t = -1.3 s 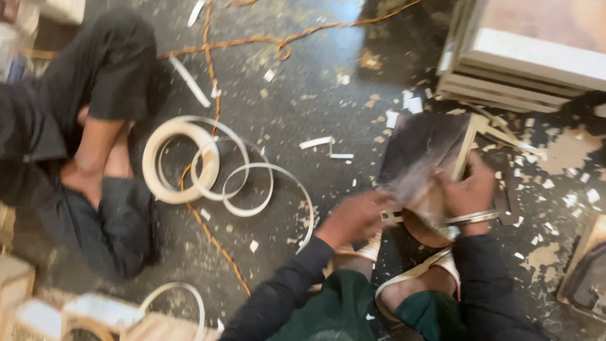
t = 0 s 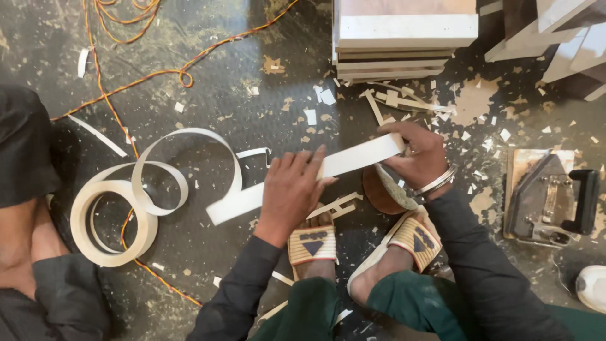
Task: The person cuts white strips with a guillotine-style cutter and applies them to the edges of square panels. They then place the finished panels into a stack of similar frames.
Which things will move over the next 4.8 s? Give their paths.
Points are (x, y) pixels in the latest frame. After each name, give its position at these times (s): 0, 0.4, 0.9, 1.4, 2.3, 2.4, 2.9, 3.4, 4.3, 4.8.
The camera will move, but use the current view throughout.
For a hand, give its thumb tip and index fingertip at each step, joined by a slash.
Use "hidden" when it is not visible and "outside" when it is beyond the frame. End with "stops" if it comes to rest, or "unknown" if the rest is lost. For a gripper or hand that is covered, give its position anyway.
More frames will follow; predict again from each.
square wooden panel: (317, 180) (320, 175) (317, 174) (323, 173) (318, 170) (314, 171) (309, 176) (306, 177) (298, 178) (298, 177)
white edge banding strip: (241, 201) (244, 187) (248, 183) (251, 179) (245, 180) (243, 180) (240, 186) (237, 187) (227, 191) (225, 193)
metal clothes iron with black handle: (549, 199) (549, 199) (548, 202) (538, 200) (424, 138) (423, 139) (406, 145) (383, 151) (344, 158) (328, 163)
left hand: (329, 180)/(321, 145) (352, 170)/(345, 131) (347, 166)/(347, 136) (358, 171)/(357, 139) (357, 171)/(354, 144) (358, 168)/(353, 145) (344, 172)/(338, 150) (338, 171)/(327, 152) (297, 165)/(297, 160) (291, 182)/(283, 161)
right hand: (375, 149)/(383, 126) (382, 150)/(388, 126) (565, 171)/(587, 177) (571, 167)/(554, 178) (448, 94)/(438, 118) (448, 95)/(439, 119) (416, 105)/(424, 118) (387, 111)/(403, 123) (346, 120)/(366, 131) (327, 129)/(347, 136)

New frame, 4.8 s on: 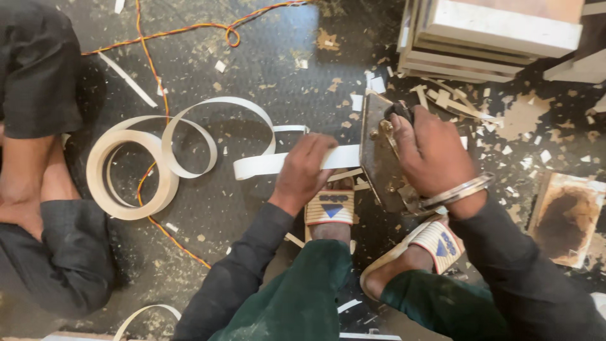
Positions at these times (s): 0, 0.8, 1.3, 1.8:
square wooden panel: (350, 163) (352, 161) (349, 160) (361, 155)
white edge banding strip: (265, 165) (266, 168) (250, 165) (268, 163)
metal clothes iron with black handle: (393, 154) (365, 150) stops
left hand: (332, 166)/(332, 143) (339, 156)/(329, 144) (312, 169)/(315, 151) (329, 146)/(327, 157)
right hand: (395, 119)/(410, 129) (364, 120)/(383, 130) (359, 121)/(376, 131) (361, 117)/(376, 123)

